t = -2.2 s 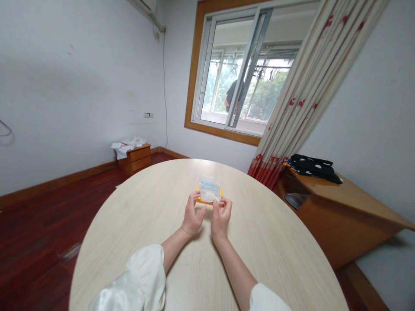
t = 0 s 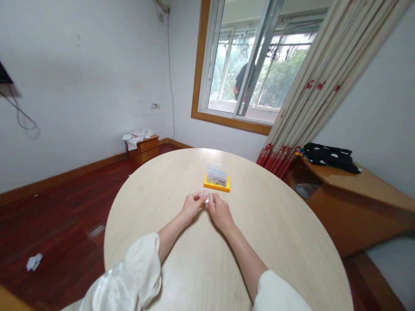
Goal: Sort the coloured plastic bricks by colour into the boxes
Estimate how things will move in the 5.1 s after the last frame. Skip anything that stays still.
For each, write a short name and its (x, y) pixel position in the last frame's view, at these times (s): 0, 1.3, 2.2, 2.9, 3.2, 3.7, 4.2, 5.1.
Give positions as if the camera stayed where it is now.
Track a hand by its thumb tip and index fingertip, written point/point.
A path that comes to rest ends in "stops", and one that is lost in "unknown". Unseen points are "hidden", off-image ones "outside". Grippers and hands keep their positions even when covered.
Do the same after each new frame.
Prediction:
small clear plastic box: (206, 199) (217, 207) (190, 185) (185, 186) (185, 185) (189, 183) (174, 180) (174, 185)
clear plastic box: (217, 171) (217, 171) (217, 171) (217, 171) (217, 171) (215, 172) (215, 182) (201, 205)
left hand: (208, 195)/(210, 195) (210, 213)/(219, 203) (183, 183)/(180, 183) (177, 184)/(173, 185) (175, 184)/(174, 185) (178, 193)/(185, 186) (181, 191)/(182, 191) (200, 199)/(196, 198)
right hand: (208, 198)/(205, 199) (228, 196)/(223, 193) (215, 195)/(213, 189) (212, 198)/(209, 189) (214, 196)/(211, 189) (219, 185)/(225, 172) (224, 184)/(221, 177) (209, 196)/(202, 190)

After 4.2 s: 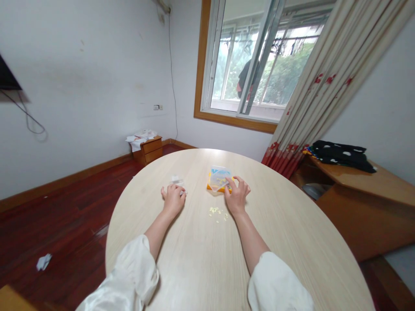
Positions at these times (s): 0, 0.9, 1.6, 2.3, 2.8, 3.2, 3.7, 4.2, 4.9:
clear plastic box: (219, 184) (205, 208) (204, 202) (205, 198) (204, 202) (200, 207) (208, 213) (217, 216) (178, 195)
bright yellow bricks: hidden hidden hidden hidden hidden hidden (206, 220) (208, 223) (211, 227)
left hand: (184, 193)/(185, 193) (203, 202)/(199, 200) (199, 193)/(201, 192) (210, 202)/(202, 185) (211, 205)/(203, 191) (211, 211)/(204, 203) (208, 212)/(209, 199) (218, 235)/(219, 205) (184, 194)/(173, 184)
right hand: (228, 186)/(225, 178) (213, 199)/(205, 192) (210, 204)/(210, 197) (213, 203)/(209, 195) (213, 210)/(211, 202) (210, 214)/(204, 209) (226, 208)/(220, 208) (232, 208)/(228, 206) (231, 207)/(231, 200)

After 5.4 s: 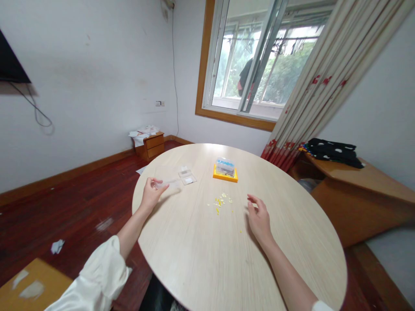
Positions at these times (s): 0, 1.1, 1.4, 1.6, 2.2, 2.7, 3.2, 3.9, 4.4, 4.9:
clear plastic box: (225, 164) (225, 164) (225, 164) (225, 164) (225, 164) (223, 164) (224, 165) (212, 186) (206, 187) (210, 189)
blue bricks: (226, 163) (226, 163) (226, 163) (226, 163) (226, 163) (223, 163) (225, 164) (212, 185) (206, 185) (210, 188)
left hand: (167, 185)/(157, 182) (165, 196)/(160, 189) (165, 197)/(161, 189) (164, 196)/(160, 189) (211, 201)/(214, 194) (208, 195)/(210, 190) unknown
right hand: (250, 202)/(247, 196) (206, 206)/(214, 188) (208, 199)/(204, 197) (213, 201)/(208, 203) (219, 192)/(214, 189) (226, 170)/(229, 160) (224, 168)/(229, 163) (212, 189)/(212, 180) (211, 191)/(206, 186) (226, 183)/(220, 187)

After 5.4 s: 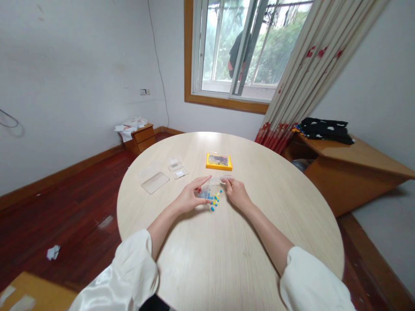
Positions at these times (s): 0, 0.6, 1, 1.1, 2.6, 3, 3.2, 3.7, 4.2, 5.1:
clear plastic box: (207, 187) (192, 174) (190, 175) (191, 174) (205, 187) (205, 187) (205, 187) (205, 187) (206, 186) (202, 177)
left hand: (212, 203)/(212, 176) (199, 182)/(188, 166) (196, 180)/(186, 169) (199, 183)/(188, 168) (209, 198)/(207, 178) (208, 198)/(208, 178) (208, 198)/(208, 178) (208, 198)/(207, 178) (208, 197)/(206, 177) (203, 186)/(193, 173)
right hand: (226, 181)/(220, 182) (227, 179)/(226, 170) (228, 180)/(224, 173) (225, 182)/(219, 179) (213, 193)/(204, 192) (213, 193)/(205, 193) (213, 194)/(204, 193) (213, 193)/(206, 194) (215, 191)/(209, 192) (218, 186)/(213, 173)

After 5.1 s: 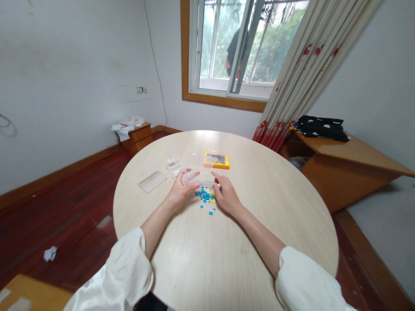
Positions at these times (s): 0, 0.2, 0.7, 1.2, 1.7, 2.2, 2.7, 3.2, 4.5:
clear plastic box: (198, 176) (199, 177) (200, 179) (199, 172) (196, 170) (192, 165) stops
clear plastic box: (216, 158) (216, 158) (216, 158) (216, 158) (216, 158) (214, 158) (216, 159) (221, 162) (201, 182)
dark brown bricks: (217, 158) (217, 158) (217, 158) (217, 158) (217, 158) (214, 158) (217, 159) (222, 162) (201, 182)
left hand: (200, 185)/(190, 172) (199, 183)/(190, 173) (197, 182)/(189, 171) (182, 181)/(185, 174) (187, 182)/(191, 178) (191, 185)/(193, 177) (190, 184)/(189, 175) (191, 181)/(192, 175) (209, 192)/(200, 181)
right hand: (216, 185)/(210, 172) (215, 185)/(209, 174) (212, 183)/(210, 185) (208, 177)/(206, 179) (211, 176)/(205, 171) (222, 168)/(220, 157) (220, 166)/(223, 162) (221, 165)/(228, 161) (209, 191)/(203, 184)

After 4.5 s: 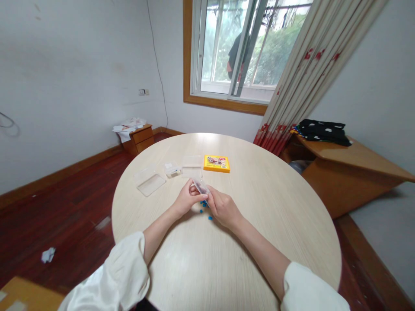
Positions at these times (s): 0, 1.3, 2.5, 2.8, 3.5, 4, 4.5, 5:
clear plastic box: (200, 187) (205, 185) (206, 192) (199, 178) (188, 179) (189, 180) (201, 183) (228, 182)
dark brown bricks: (200, 187) (201, 184) (204, 195) (205, 199) stops
single brown brick: hidden hidden hidden (238, 222) (238, 222) (231, 220) (219, 215) (219, 215)
left hand: (208, 197)/(200, 185) (203, 194)/(201, 171) (207, 203)/(212, 183) (202, 192)/(195, 169) (188, 178)/(183, 168) (190, 181)/(184, 172) (203, 194)/(193, 176) (204, 190)/(197, 176)
right hand: (209, 195)/(202, 188) (225, 184)/(220, 183) (223, 185)/(219, 184) (226, 183)/(223, 177) (230, 184)/(226, 183) (233, 218)/(234, 222) (217, 197)/(216, 181) (237, 182)/(236, 184)

